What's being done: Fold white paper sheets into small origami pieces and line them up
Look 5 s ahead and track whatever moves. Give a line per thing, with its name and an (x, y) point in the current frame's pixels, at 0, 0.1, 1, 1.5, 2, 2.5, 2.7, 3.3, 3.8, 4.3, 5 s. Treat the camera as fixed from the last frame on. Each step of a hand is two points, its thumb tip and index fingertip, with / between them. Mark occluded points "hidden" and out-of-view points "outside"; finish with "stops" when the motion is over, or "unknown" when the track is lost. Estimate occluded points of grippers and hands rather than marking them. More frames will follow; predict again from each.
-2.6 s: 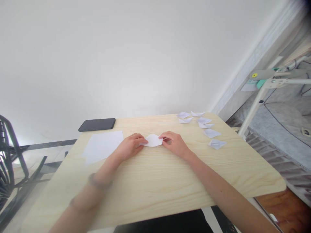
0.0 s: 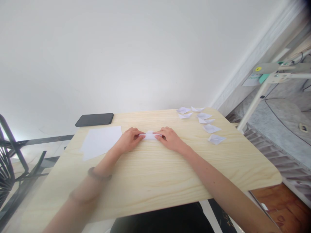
left hand: (144, 136)/(146, 136) (144, 136)/(146, 135) (144, 138)/(145, 136) (143, 139)/(144, 135) (143, 139)/(142, 137) (142, 138)/(146, 136) (146, 142)/(150, 138) (146, 139)/(149, 136) (148, 140)/(150, 139) (146, 138)/(147, 139) (149, 141)/(150, 140)
right hand: (157, 136)/(153, 134) (157, 136)/(154, 133) (156, 137)/(154, 134) (157, 138)/(155, 133) (159, 138)/(149, 143) (168, 137)/(163, 143) (165, 139)/(161, 142) (158, 138)/(156, 139) (154, 141)/(152, 140) (159, 138)/(156, 139) (157, 140)/(155, 140)

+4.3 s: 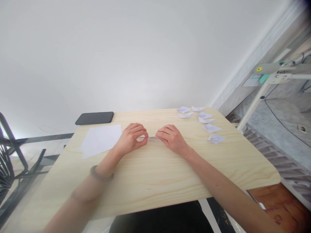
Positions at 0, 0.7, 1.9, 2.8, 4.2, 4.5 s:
left hand: (146, 137)/(148, 138) (149, 139)/(151, 139) (146, 138)/(147, 138) (149, 141)/(152, 132) (148, 136)/(147, 133) (148, 137)/(148, 134)

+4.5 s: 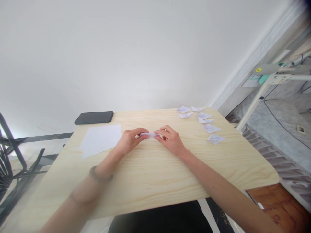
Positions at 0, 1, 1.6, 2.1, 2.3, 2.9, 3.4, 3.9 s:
white folded origami paper: (152, 135) (151, 135) (151, 135) (153, 130) (151, 131) (150, 133) (145, 138) (144, 145)
left hand: (147, 137)/(147, 134) (148, 137)/(148, 135) (147, 137)/(150, 134) (145, 134)/(150, 132) (145, 134)/(149, 130) (146, 135)/(147, 132) (148, 135)/(148, 135) (150, 137)/(151, 140)
right hand: (157, 137)/(154, 133) (157, 137)/(155, 133) (158, 136)/(156, 137) (161, 132)/(157, 131) (160, 133)/(156, 131) (160, 134)/(157, 133) (157, 139)/(152, 136) (156, 141)/(151, 140)

